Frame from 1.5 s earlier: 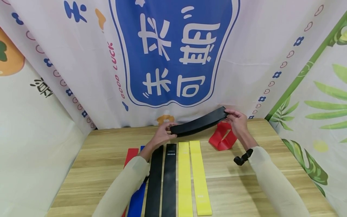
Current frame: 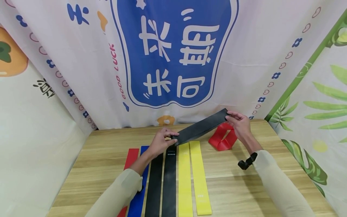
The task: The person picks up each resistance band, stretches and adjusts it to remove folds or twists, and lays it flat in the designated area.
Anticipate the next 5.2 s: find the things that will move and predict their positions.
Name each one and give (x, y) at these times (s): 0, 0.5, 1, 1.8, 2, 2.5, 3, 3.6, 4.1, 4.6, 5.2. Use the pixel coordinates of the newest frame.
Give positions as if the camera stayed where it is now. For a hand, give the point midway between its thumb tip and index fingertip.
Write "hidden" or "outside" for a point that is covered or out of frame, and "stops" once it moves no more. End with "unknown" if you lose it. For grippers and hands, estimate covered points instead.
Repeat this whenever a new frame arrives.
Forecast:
black resistance band: (201, 128) (203, 132) (205, 136) (208, 141) (208, 143) (208, 153) (208, 164) (211, 169) (211, 172) stops
left hand: (174, 137) (176, 145) (183, 155) (192, 165) (194, 169) (201, 179) (207, 190) (210, 198) (211, 202) (211, 206) (214, 208)
right hand: (222, 114) (221, 112) (220, 112) (216, 111) (213, 113) (207, 120) (200, 130) (201, 136) (201, 139) stops

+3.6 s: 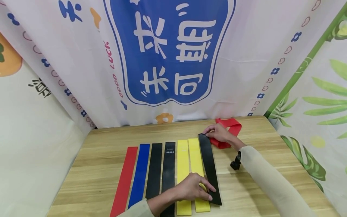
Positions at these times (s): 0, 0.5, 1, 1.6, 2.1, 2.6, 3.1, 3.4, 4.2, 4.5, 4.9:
left hand: (208, 196) (209, 200) (209, 204) (212, 205) (209, 186) (204, 155) (212, 147) (214, 144) (213, 142) stops
right hand: (200, 134) (200, 137) (201, 138) (201, 138) (206, 128) (215, 119) (217, 120) (218, 122) (218, 125) stops

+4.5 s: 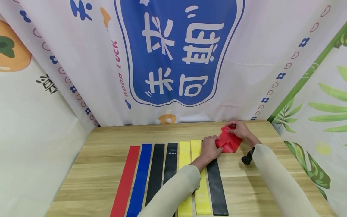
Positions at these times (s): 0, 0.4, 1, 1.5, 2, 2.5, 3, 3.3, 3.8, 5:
red resistance band: (229, 140) (229, 140) (228, 140) (228, 140) (231, 137) (231, 135) (233, 134) stops
left hand: (216, 143) (215, 142) (214, 141) (213, 139) (213, 135) (216, 136) (219, 138) (219, 144) (219, 146) (212, 138)
right hand: (221, 128) (222, 128) (222, 129) (224, 130) (228, 125) (231, 119) (235, 114) (238, 110) (242, 108) (248, 112)

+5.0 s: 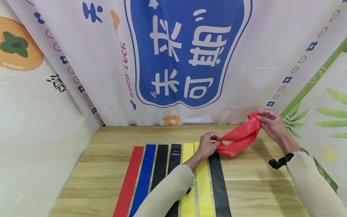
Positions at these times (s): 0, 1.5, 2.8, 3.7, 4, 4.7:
right hand: (253, 115) (254, 120) (256, 125) (258, 126) (259, 125) (262, 127)

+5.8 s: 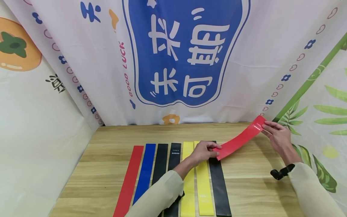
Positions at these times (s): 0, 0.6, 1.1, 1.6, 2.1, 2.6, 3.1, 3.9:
red resistance band: (241, 140) (240, 144) (240, 149) (237, 160) (234, 167) (232, 172) (232, 174) (232, 175)
left hand: (216, 151) (221, 162) (227, 173) (232, 185) (234, 195) (234, 201) (235, 205) (234, 208)
right hand: (259, 124) (253, 122) (243, 123) (234, 130) (228, 136) (224, 140) (222, 143) (221, 143)

